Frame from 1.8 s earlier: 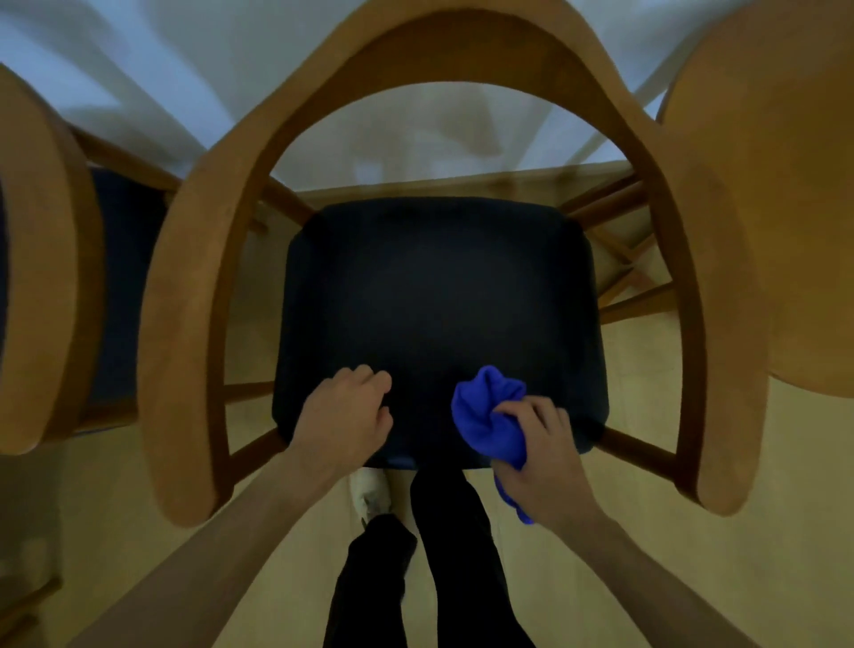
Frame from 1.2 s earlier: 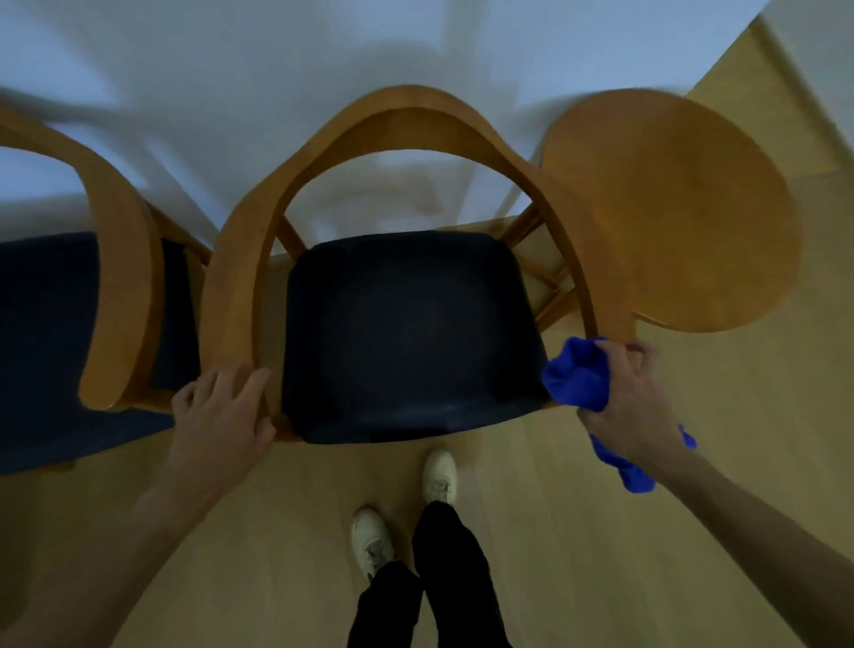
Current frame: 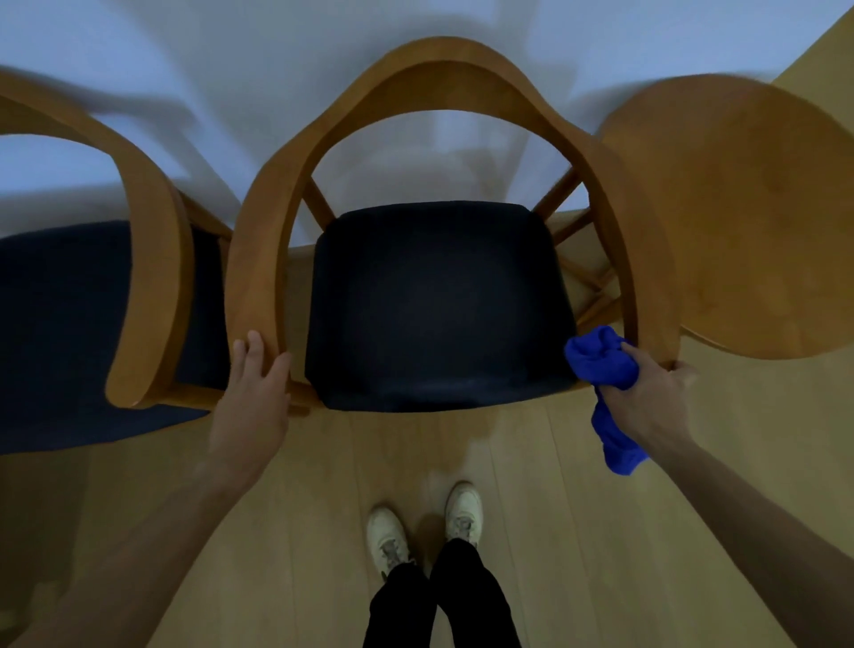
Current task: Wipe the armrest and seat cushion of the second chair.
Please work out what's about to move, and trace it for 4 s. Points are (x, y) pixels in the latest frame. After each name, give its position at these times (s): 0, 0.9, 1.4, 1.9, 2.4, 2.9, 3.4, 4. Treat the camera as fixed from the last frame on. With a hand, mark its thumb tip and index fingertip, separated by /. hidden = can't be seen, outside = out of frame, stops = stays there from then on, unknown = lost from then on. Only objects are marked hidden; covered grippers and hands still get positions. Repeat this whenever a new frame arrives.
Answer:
blue cleaning cloth: (608, 383) (479, 331) (214, 421) outside outside outside outside outside
wooden armchair with black seat: (443, 285) (443, 259) (443, 259) (443, 259) hidden hidden hidden hidden
left hand: (283, 397)/(283, 360) (305, 391)/(309, 356) (67, 522)/(57, 477) outside outside outside outside outside
right hand: (605, 379)/(626, 343) (491, 356)/(476, 303) (231, 438)/(187, 400) outside outside outside outside outside

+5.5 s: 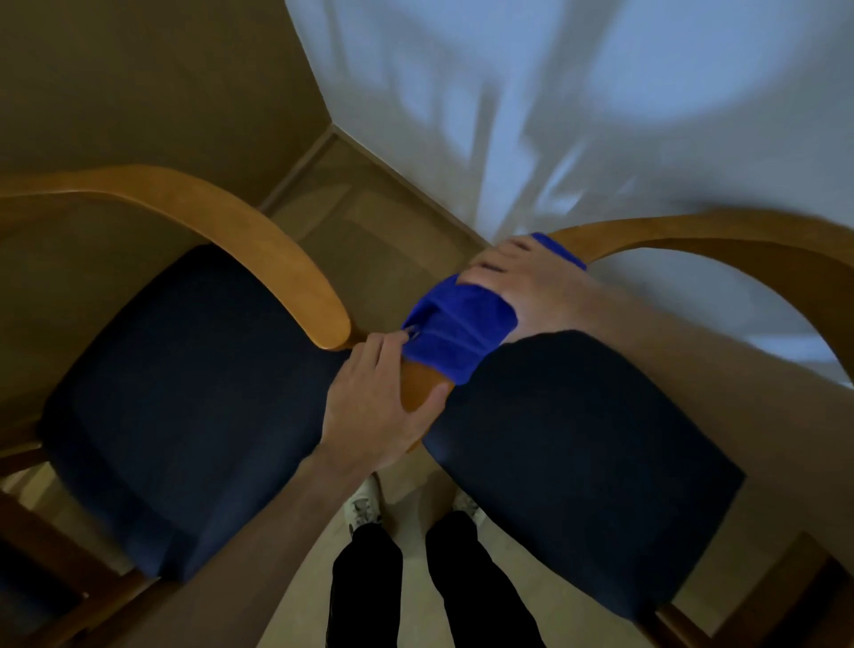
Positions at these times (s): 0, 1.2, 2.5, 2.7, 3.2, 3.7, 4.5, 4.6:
blue cleaning cloth: (474, 310) (472, 354) (316, 536) (308, 536) (454, 379) (661, 390) (786, 643) outside
wooden armchair with dark navy seat: (587, 448) (531, 518) stops
left hand: (444, 381)/(410, 340) (344, 534)/(320, 466) (274, 606)/(251, 528) (266, 614)/(238, 527) (355, 515)/(328, 428) (575, 476)/(580, 396) outside/(828, 642) outside
right hand: (487, 352)/(460, 283) (483, 389)/(486, 327) (272, 599)/(269, 600) (305, 572)/(259, 558) (468, 414)/(464, 346) (682, 412)/(717, 364) outside outside

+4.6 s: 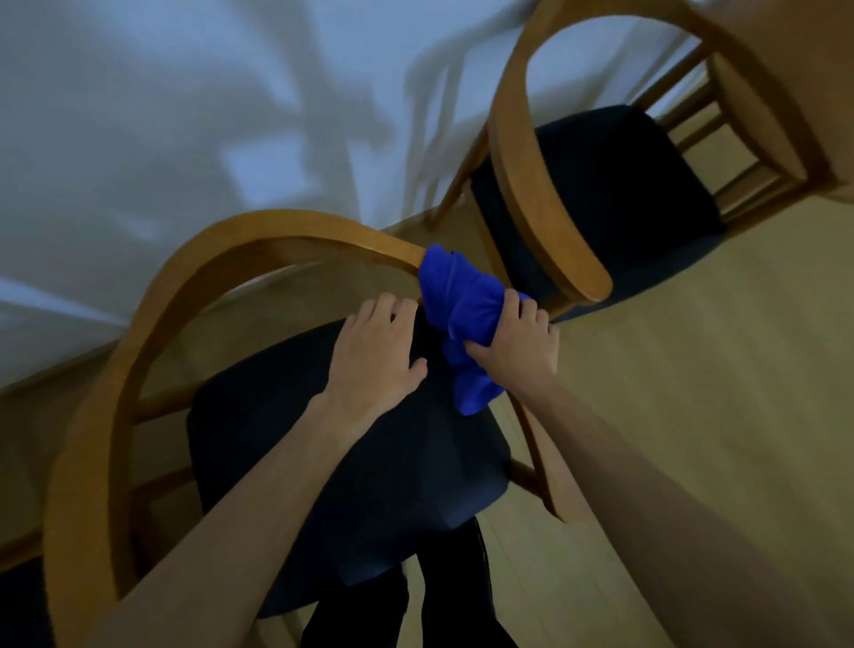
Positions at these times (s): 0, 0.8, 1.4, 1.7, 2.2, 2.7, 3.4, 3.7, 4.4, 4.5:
blue cleaning cloth: (467, 321) (544, 467) (547, 470) (543, 437) (528, 396) (497, 299) (510, 336) (511, 368) (417, 276) (412, 274)
left hand: (427, 357)/(413, 305) (485, 471)/(487, 415) (480, 487)/(480, 431) (470, 467)/(462, 416) (437, 398)/(427, 354) (399, 358)/(385, 324) (401, 368)/(386, 333) (376, 338)/(358, 293) (218, 279)/(169, 225) (207, 294)/(164, 245)
right hand: (465, 341)/(512, 290) (537, 511)/(588, 479) (530, 515)/(579, 483) (518, 461)/(579, 433) (499, 387)/(554, 351) (472, 302)/(512, 246) (489, 336)/(530, 287) (484, 356)/(534, 319) (389, 269)/(393, 232) (382, 268)/(386, 232)

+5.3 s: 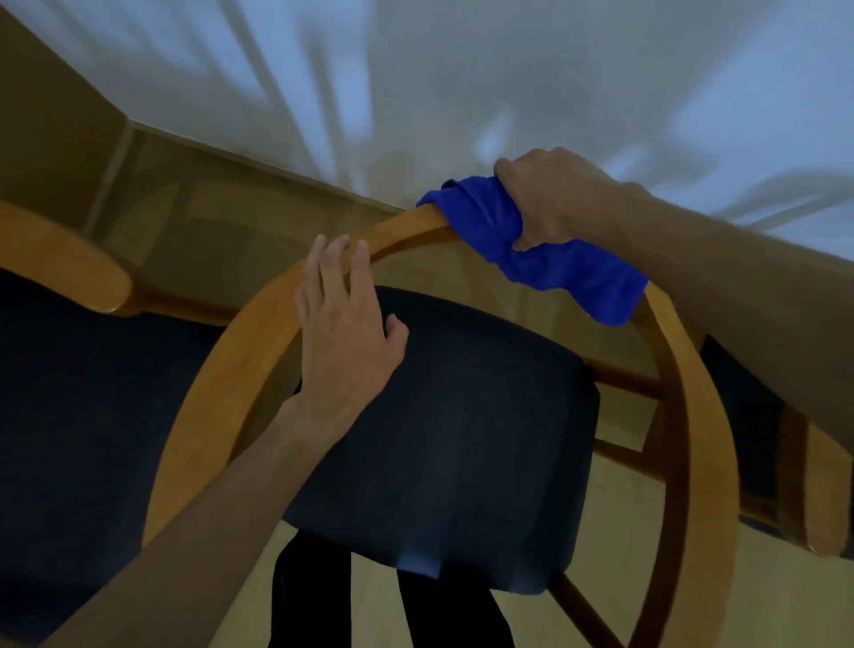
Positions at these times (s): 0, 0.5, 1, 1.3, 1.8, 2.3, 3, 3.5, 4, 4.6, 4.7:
blue cleaning cloth: (527, 247) (438, 235) (302, 306) (250, 363) (210, 499) (197, 517) (250, 352) (360, 257) (470, 227) (630, 310) (644, 334)
left hand: (391, 315)/(362, 250) (327, 334)/(301, 277) (260, 450)/(178, 369) (229, 496)/(131, 425) (202, 614)/(97, 541) (169, 637)/(58, 569) (250, 485)/(175, 403) (306, 378)/(253, 287) (399, 360)/(361, 267) (497, 410)/(494, 323) (527, 425)/(533, 338)
right hand: (513, 251)/(516, 196) (404, 232)/(395, 216) (298, 332)/(250, 298) (243, 395)/(196, 378) (164, 603)/(137, 590) (179, 591)/(158, 597) (268, 398)/(222, 327) (374, 277)/(363, 223) (481, 248)/(491, 179) (622, 343)/(670, 306) (633, 365)/(691, 329)

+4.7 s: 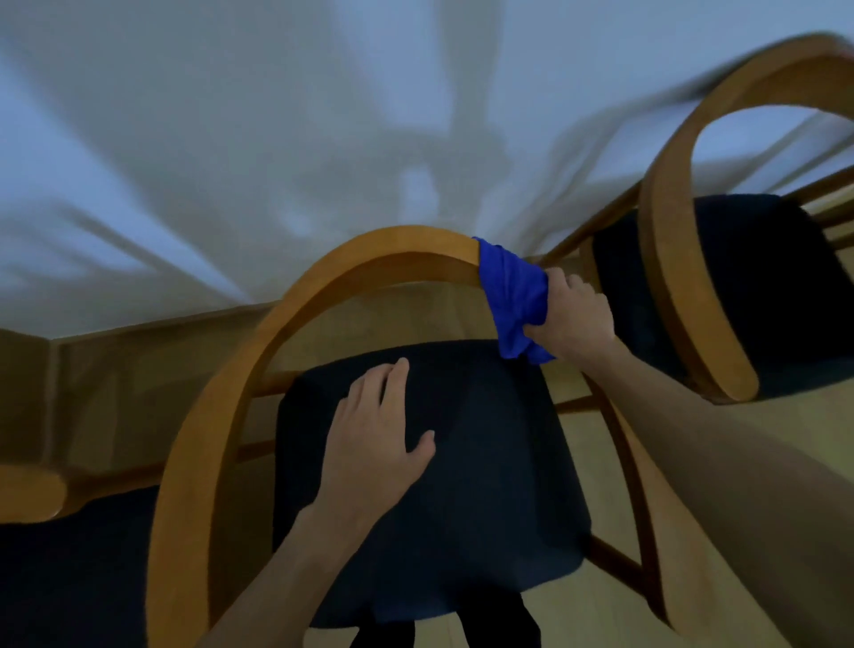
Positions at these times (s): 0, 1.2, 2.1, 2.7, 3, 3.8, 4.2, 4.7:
blue cleaning cloth: (516, 301) (653, 515) (659, 627) (457, 553) (452, 533) (435, 484) (446, 477) (320, 381)
left hand: (434, 425)/(403, 354) (593, 548)/(598, 460) (534, 633)/(551, 539) (444, 586)/(439, 482) (434, 561)/(433, 491) (362, 499)/(349, 457) (330, 472)/(305, 440) (319, 450)/(297, 442)
right hand: (521, 329)/(547, 279) (633, 560)/(719, 543) outside (482, 587)/(471, 548) (476, 549)/(454, 502) (386, 501)/(422, 435) (424, 474)/(433, 447) (296, 386)/(291, 344)

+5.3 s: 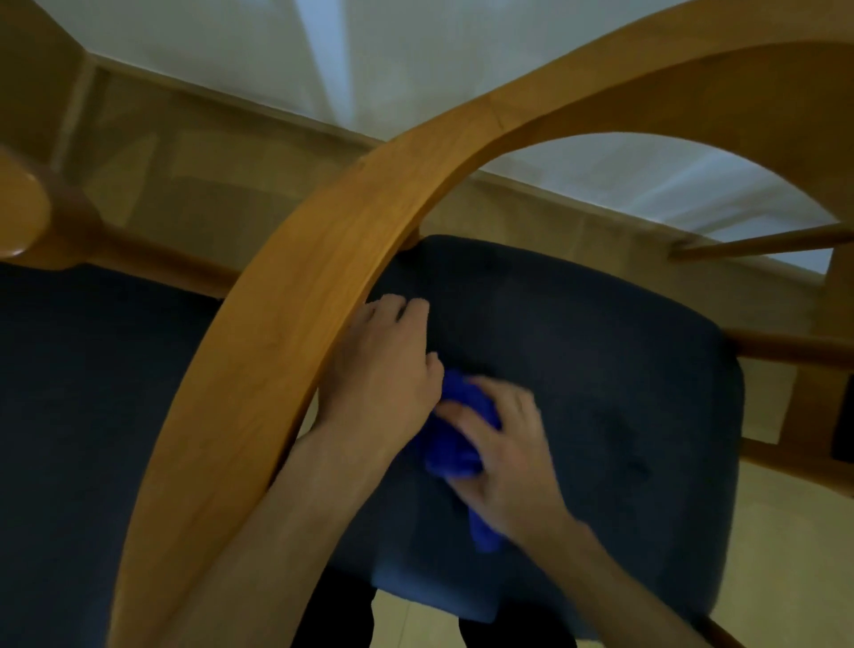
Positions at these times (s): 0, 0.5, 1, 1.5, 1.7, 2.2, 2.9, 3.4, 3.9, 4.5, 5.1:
blue cleaning cloth: (464, 444) (434, 358) (416, 366) (426, 529) (422, 486) (374, 425) (422, 316) (420, 556) (396, 548) (367, 546) (335, 579)
left hand: (437, 340)/(424, 286) (379, 458)/(346, 398) (359, 459)/(338, 408) (334, 448)/(302, 413) (335, 469)/(299, 431) (306, 464)/(312, 465) (338, 489)/(284, 439) outside/(314, 615) (285, 618)/(257, 606) outside outside
right hand: (438, 457)/(435, 399) (399, 385)/(412, 311) (408, 390)/(410, 308) (416, 581)/(367, 527) (430, 518)/(408, 436) (326, 430)/(321, 386) (396, 319)/(395, 256) (446, 597)/(389, 555) (401, 609)/(356, 590) (362, 583)/(324, 573) (349, 615)/(302, 615)

